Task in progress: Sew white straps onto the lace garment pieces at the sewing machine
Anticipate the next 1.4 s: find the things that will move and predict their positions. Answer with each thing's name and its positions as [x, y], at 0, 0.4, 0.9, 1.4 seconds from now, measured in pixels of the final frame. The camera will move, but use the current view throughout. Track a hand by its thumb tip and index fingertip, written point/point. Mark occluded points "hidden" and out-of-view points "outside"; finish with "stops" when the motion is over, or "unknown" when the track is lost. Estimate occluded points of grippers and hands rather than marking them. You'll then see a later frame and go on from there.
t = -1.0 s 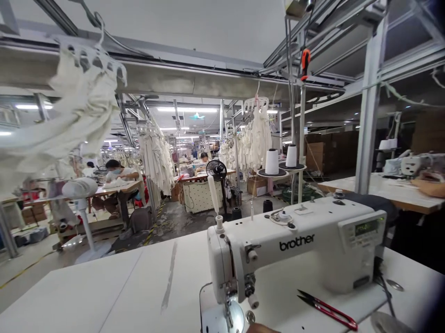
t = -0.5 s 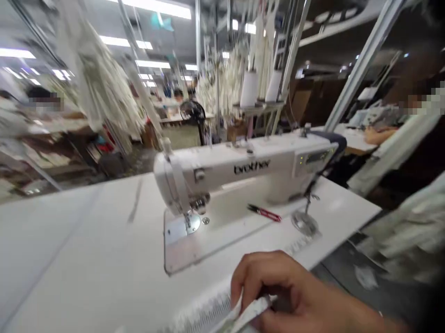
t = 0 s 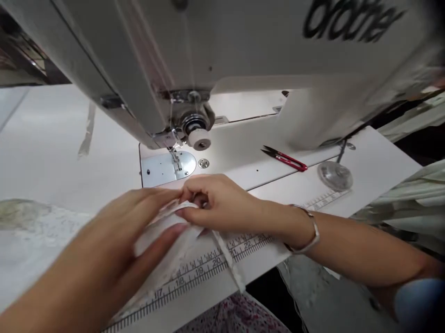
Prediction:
white lace garment piece: [76, 242] [73, 227] [54, 234] [64, 233]
white fabric strap: [228, 259] [224, 250] [229, 254] [227, 255]
right hand: [182, 214]/[189, 214] [180, 203]/[177, 202] [171, 212]/[177, 209] [169, 213]/[184, 212]

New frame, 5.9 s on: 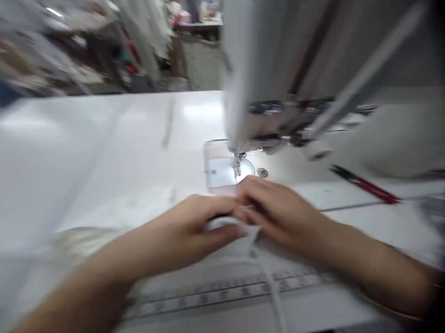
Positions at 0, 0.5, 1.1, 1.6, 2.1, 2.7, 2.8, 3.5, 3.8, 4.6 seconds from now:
white lace garment piece: [132, 220] [167, 208] [177, 193] [175, 188] [170, 190] [167, 195] [167, 197] [167, 185] [175, 155] [182, 178]
white fabric strap: [270, 282] [252, 234] [274, 255] [278, 253] [281, 251] [276, 254] [276, 260] [258, 242] [260, 230] [267, 233]
left hand: [243, 255]/[252, 247] [241, 212]/[238, 212] [238, 199]/[229, 191] [237, 201]/[223, 205] [233, 201]/[220, 199] [229, 196]/[222, 195] [234, 196]/[225, 195] [229, 181]/[226, 184] [229, 206]/[240, 188] [231, 201]/[237, 191]
right hand: [244, 213]/[246, 217] [245, 198]/[237, 189] [245, 198]/[234, 171] [253, 202]/[236, 167] [254, 200]/[239, 164] [246, 208]/[236, 166] [242, 206]/[233, 172] [249, 215]/[240, 213] [248, 207]/[238, 193] [255, 196]/[248, 194]

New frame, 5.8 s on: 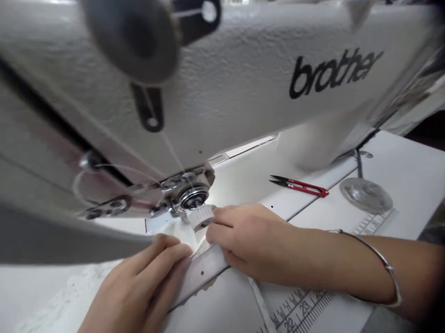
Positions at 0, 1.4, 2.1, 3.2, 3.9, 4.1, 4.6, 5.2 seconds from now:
white lace garment piece: [76, 291] [74, 294] [78, 305] [71, 304] [74, 291] [70, 295] [74, 293] [82, 287]
white fabric strap: [259, 298] [248, 174] [249, 177] [251, 173] [254, 172] [253, 173] stops
left hand: [185, 264]/[192, 246] [174, 282]/[189, 263] [176, 270]/[191, 254] [180, 261]/[190, 253] [184, 255]/[188, 250] [182, 256]/[184, 251] [181, 260]/[191, 254] [173, 277]/[196, 258]
right hand: [225, 242]/[219, 247] [210, 247]/[204, 252] [211, 244]/[204, 250] [213, 245]/[203, 253] [220, 245]/[193, 256] [220, 247]/[189, 260] [218, 243]/[195, 263] [213, 247]/[200, 238]

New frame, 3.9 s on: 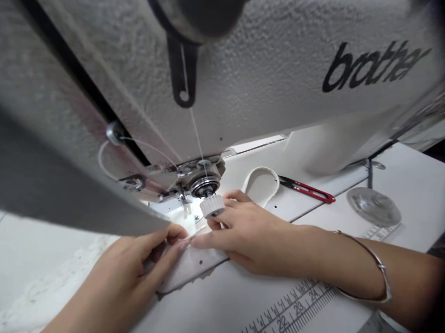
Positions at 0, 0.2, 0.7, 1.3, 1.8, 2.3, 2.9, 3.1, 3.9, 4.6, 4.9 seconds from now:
white lace garment piece: [76, 264] [72, 267] [77, 265] [85, 261] [69, 282] [71, 274] [72, 265] [63, 261] [52, 275] [51, 277] [48, 282]
left hand: [184, 243]/[187, 238] [182, 243]/[183, 239] [180, 247]/[191, 243] [171, 262]/[194, 247] [179, 257]/[193, 248] [179, 253]/[190, 249] [184, 234]/[188, 228] [184, 224]/[186, 222] [174, 227]/[183, 221] [168, 230]/[171, 231] [171, 227]/[181, 223]
right hand: [219, 237]/[193, 244] [219, 239]/[188, 248] [218, 235]/[193, 251] [213, 238]/[200, 228] [203, 238]/[201, 243] [208, 240]/[201, 247] [204, 223]/[204, 228] [203, 217]/[199, 221] [197, 213]/[200, 217] [201, 212]/[195, 218] [201, 213]/[201, 218]

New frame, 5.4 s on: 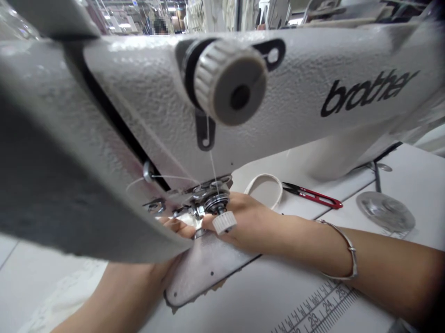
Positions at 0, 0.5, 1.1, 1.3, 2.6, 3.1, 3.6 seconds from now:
left hand: [188, 239]/[195, 239] [187, 235]/[189, 230] [186, 234]/[189, 227] [186, 236]/[190, 230] [188, 232]/[188, 232] unknown
right hand: [212, 223]/[211, 230] [212, 222]/[207, 228] [210, 223]/[207, 226] [213, 224]/[208, 227] [210, 224]/[207, 224] [214, 222]/[203, 221] [200, 217]/[214, 225]

